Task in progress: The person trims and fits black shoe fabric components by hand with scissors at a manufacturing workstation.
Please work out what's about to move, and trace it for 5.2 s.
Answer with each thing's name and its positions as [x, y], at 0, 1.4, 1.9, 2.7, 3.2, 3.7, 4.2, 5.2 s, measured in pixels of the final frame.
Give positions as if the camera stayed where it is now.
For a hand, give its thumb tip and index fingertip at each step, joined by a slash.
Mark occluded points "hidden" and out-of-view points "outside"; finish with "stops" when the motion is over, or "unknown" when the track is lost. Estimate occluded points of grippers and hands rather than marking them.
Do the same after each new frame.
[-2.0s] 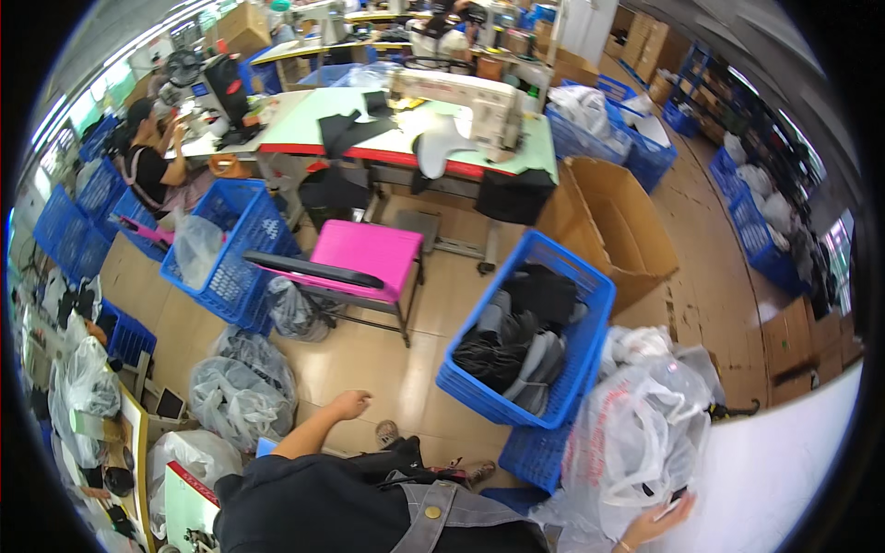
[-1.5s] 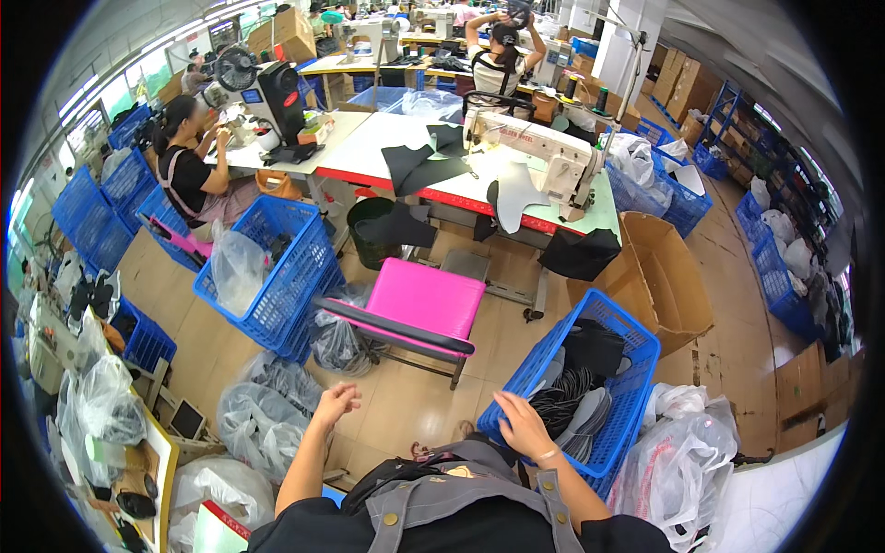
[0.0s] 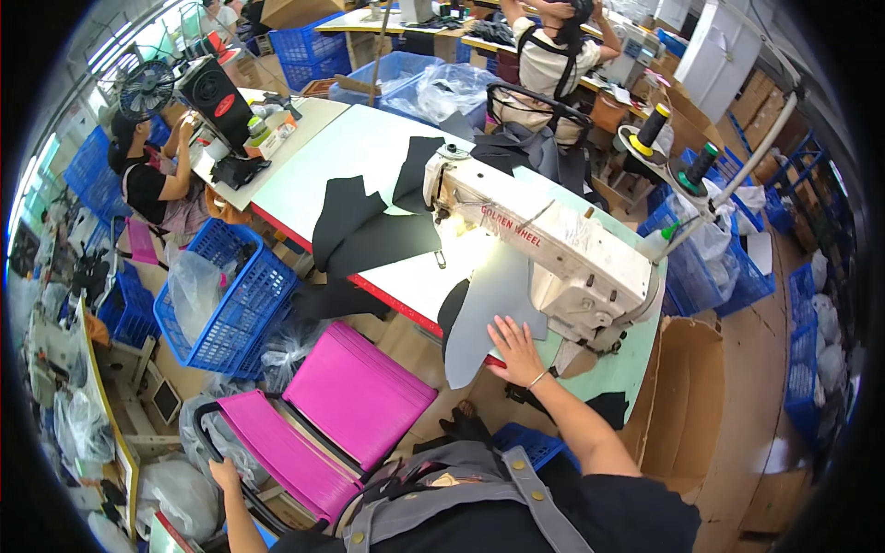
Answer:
pink chair with black frame: [329, 415] [310, 374] hidden hidden hidden hidden hidden hidden
small thread scissors: [440, 259] [440, 259] [440, 259] [451, 263] [470, 269] [339, 298] [322, 288] [320, 280]
black fabric shoe piece: [339, 299] [339, 299] [318, 310] [323, 291] [302, 327] [303, 328] [298, 325] [293, 325]
left hand: [223, 456]/[215, 452] [317, 336]/[311, 331] [308, 306]/[294, 312] [316, 334]/[318, 334] [286, 363]/[301, 343] [295, 365]/[309, 345] [287, 373]/[304, 350] [284, 370]/[298, 346]
right hand: [493, 366]/[491, 327] [495, 334]/[483, 315] [510, 345]/[500, 327] [467, 281]/[475, 265] [484, 278]/[491, 278] [368, 311]/[359, 293] [346, 298]/[340, 290] [338, 289]/[337, 275]

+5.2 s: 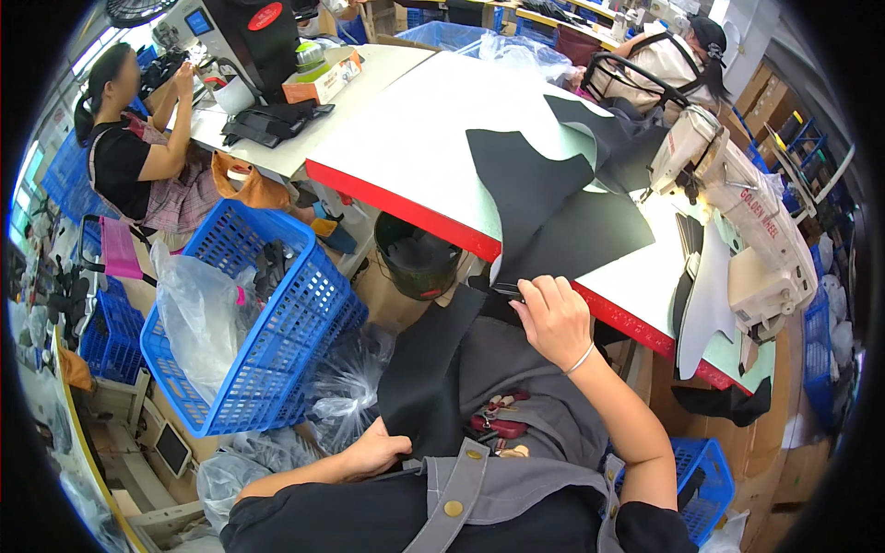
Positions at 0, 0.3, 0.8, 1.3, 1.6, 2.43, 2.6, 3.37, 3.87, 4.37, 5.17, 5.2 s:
small thread scissors: [509, 290] [495, 294] [510, 296] [492, 290] [501, 283] [506, 328] [542, 275] [528, 269] [396, 399] [531, 287] [425, 429] [426, 430]
black fabric shoe piece: [426, 373] [427, 372] [413, 363] [419, 369] [407, 355] hidden hidden hidden hidden hidden hidden hidden
black fabric shoe piece: [546, 210] [546, 210] [546, 210] [546, 210] [547, 208] [466, 355] [474, 358] [473, 353] hidden hidden hidden hidden
black fabric shoe piece: [608, 142] [608, 142] [608, 142] [608, 142] [608, 142] [608, 142] [608, 142] [578, 195] [455, 299] [456, 346] [463, 333] [464, 332]
left hand: [411, 449]/[424, 403] [410, 454]/[423, 406] [385, 433]/[399, 390] [389, 438]/[403, 395] [390, 408]/[400, 371] [413, 404]/[416, 375] [415, 418]/[423, 387] [423, 408]/[427, 387] [380, 365]/[409, 371] [402, 421]/[412, 390] [422, 379]/[425, 380] [426, 382]/[426, 380]
right hand: [518, 303]/[525, 281] [513, 306]/[510, 300] [519, 312]/[525, 291] [505, 297]/[509, 297] [514, 275]/[515, 250] [503, 331]/[502, 304] [547, 292]/[556, 266] [531, 271]/[541, 256] [408, 400]/[396, 387] [531, 306]/[540, 277] [442, 418]/[423, 402] [442, 418]/[421, 406]

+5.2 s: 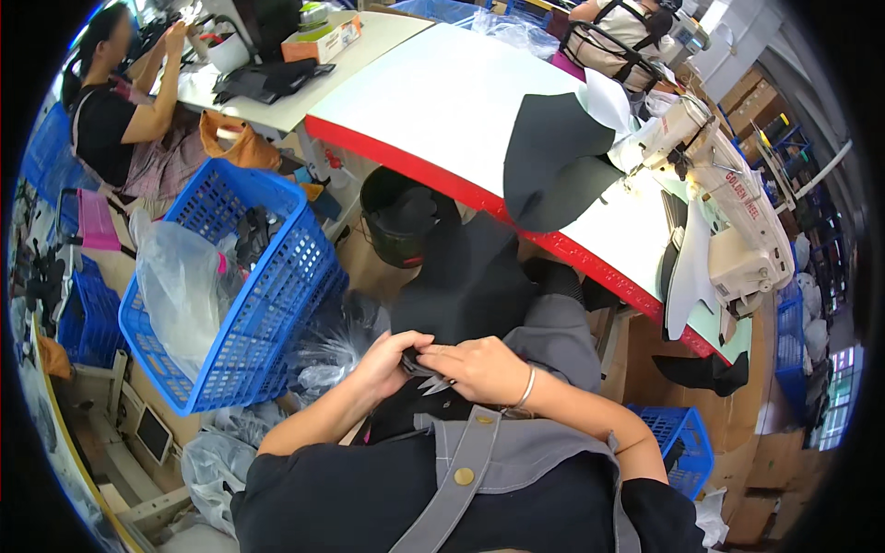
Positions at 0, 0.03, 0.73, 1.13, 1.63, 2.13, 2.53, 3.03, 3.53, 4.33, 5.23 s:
small thread scissors: [436, 384] [439, 384] [544, 248] [525, 244] [534, 249] [533, 249] [544, 239] [424, 364] [463, 377] [518, 261] [541, 225]
black fabric shoe piece: [463, 290] [463, 290] [475, 311] [476, 307] [471, 308] [472, 316] [465, 313] hidden hidden hidden hidden
black fabric shoe piece: [556, 163] [556, 163] [556, 163] [556, 163] [556, 163] [556, 163] [573, 159] [473, 230] [447, 260] [450, 318] [474, 290]
left hand: [424, 337]/[427, 337] [428, 340]/[428, 338] [428, 395]/[434, 357] [428, 400]/[432, 365] [428, 401]/[434, 363] [430, 400]/[439, 361] [424, 390]/[432, 346] [404, 335]/[440, 334] [419, 343]/[428, 335] [414, 404]/[418, 364] [453, 375]/[468, 334]
right hand: [446, 376]/[428, 359] [447, 375]/[427, 362] [560, 260]/[563, 247] [544, 253]/[544, 245] [551, 257]/[553, 255] [550, 258]/[551, 257] [545, 248]/[557, 218] [436, 339]/[431, 333] [470, 355]/[459, 337] [526, 276]/[533, 252] [540, 226]/[545, 180]

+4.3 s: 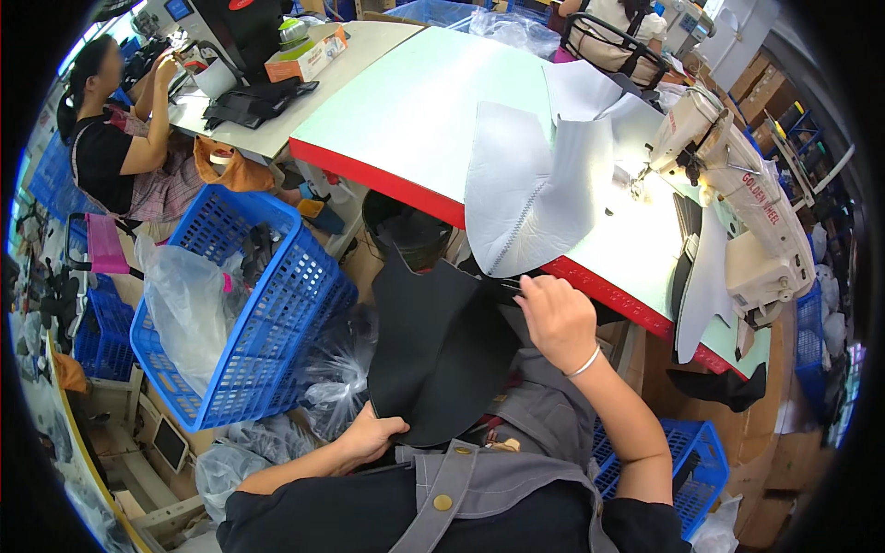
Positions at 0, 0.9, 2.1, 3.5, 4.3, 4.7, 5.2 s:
small thread scissors: [510, 285] [538, 243] [574, 215] [465, 427] hidden hidden hidden
black fabric shoe piece: [440, 346] [456, 325] [443, 307] hidden hidden hidden hidden
black fabric shoe piece: [534, 194] [534, 194] [540, 174] [453, 308] [486, 353] [450, 335] [469, 344]
left hand: [407, 429]/[413, 388] [439, 408]/[456, 365] [446, 368]/[441, 337] [401, 335]/[435, 329] [416, 374]/[450, 361] [430, 398]/[430, 364] [449, 434]/[449, 405]
right hand: [520, 300]/[526, 275] [537, 243]/[540, 194] [584, 229]/[574, 200] [480, 413]/[472, 413] [561, 301]/[537, 289] [590, 329]/[600, 312] [559, 296]/[571, 255]

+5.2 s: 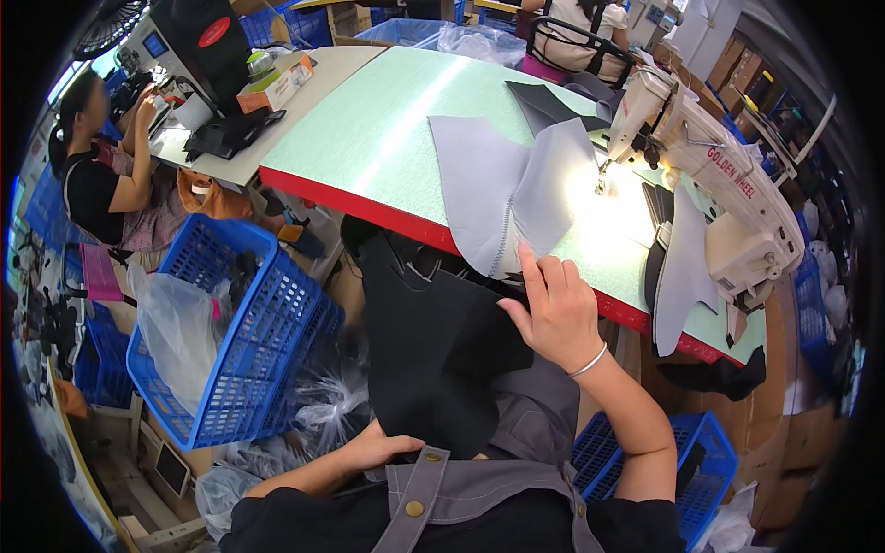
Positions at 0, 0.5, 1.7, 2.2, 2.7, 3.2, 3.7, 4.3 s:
small thread scissors: hidden [487, 281] hidden hidden [423, 314] [417, 301] [341, 327] [544, 279]
black fabric shoe piece: [436, 353] [433, 351] [411, 346] [388, 325] hidden hidden hidden hidden
black fabric shoe piece: [512, 196] [512, 196] [471, 299] [481, 337] [455, 324] [472, 311] [448, 303] [444, 341]
left hand: [421, 443]/[423, 414] [425, 446]/[430, 423] [456, 405]/[455, 377] [442, 415]/[445, 382] [438, 423]/[450, 383] [435, 421]/[435, 373] [424, 400]/[424, 376] [421, 425]/[422, 381]
right hand: [520, 297]/[526, 255] [508, 288]/[508, 287] [462, 430]/[455, 418] [622, 377]/[629, 376] [417, 336]/[451, 285] [426, 324]/[456, 261] [367, 336]/[353, 276] [543, 290]/[562, 270]

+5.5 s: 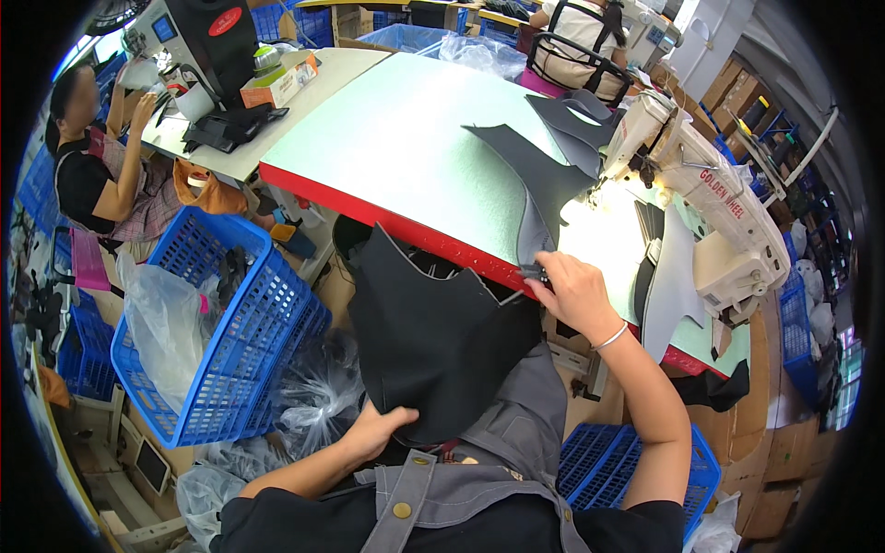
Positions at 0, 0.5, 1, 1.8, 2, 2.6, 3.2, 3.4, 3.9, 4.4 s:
small thread scissors: [534, 272] [526, 280] [529, 281] [554, 300] [557, 301] [566, 302] [539, 274] [536, 272] [542, 260] hidden
black fabric shoe piece: [436, 346] [427, 349] [427, 343] [423, 409] [423, 409] hidden hidden hidden hidden hidden
black fabric shoe piece: [539, 187] [536, 186] [542, 180] [507, 156] [505, 214] [441, 318] [446, 322] [446, 316] [439, 315] [429, 306]
black fabric shoe piece: [570, 131] [570, 131] [570, 131] [570, 131] [570, 131] [570, 131] [570, 131] [570, 131] [570, 131] [503, 126]
left hand: [415, 411]/[412, 380] [396, 394]/[375, 351] [456, 364]/[432, 350] [493, 147]/[523, 153] [472, 242]/[486, 213] [434, 391]/[436, 372] [444, 421]/[442, 382] [443, 421]/[444, 385] [442, 411]/[437, 373] [428, 399]/[423, 363]
right hand: [535, 283]/[538, 264] [537, 278]/[536, 256] [537, 256]/[553, 265] [530, 267]/[595, 233] [561, 235]/[602, 204] [553, 320]/[564, 292] [547, 291]/[555, 275] [554, 290]/[552, 271] [533, 263]/[544, 248] [529, 174]/[530, 151]

